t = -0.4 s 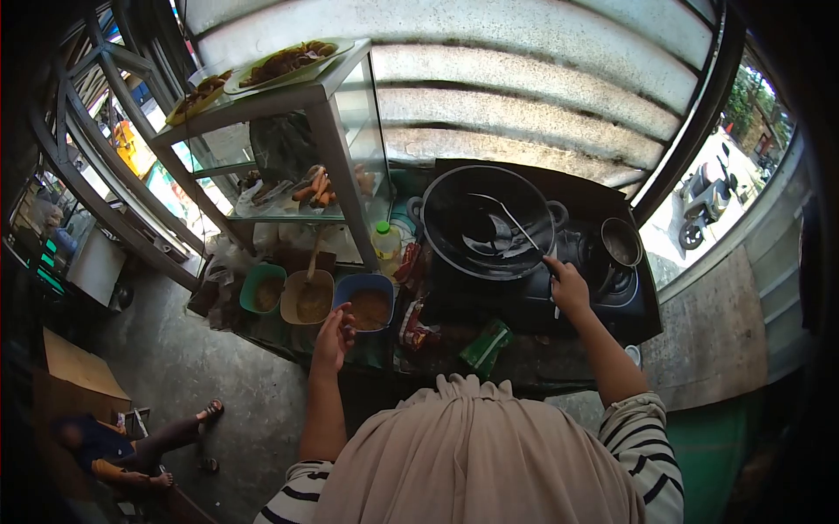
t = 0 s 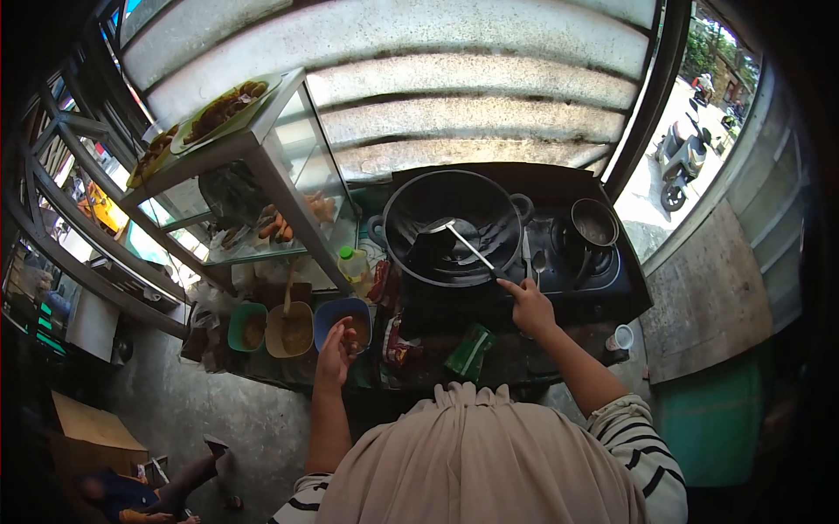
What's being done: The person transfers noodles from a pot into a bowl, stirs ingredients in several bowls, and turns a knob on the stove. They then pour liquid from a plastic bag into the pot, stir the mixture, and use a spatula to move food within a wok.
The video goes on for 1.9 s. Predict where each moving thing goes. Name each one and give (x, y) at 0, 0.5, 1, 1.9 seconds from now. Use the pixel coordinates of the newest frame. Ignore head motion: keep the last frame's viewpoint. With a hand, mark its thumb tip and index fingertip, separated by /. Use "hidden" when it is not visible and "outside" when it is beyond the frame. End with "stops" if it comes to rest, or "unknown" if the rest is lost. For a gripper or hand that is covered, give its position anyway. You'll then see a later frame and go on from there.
metal spoon: (539, 274) (539, 274) (570, 267) (626, 220)
left hand: (340, 327)/(349, 319) (422, 316)/(430, 312) (479, 311)/(485, 309) (491, 326)/(493, 320)
right hand: (521, 303)/(504, 281) (548, 312)/(542, 322) (580, 289)/(580, 298) (636, 225)/(641, 232)

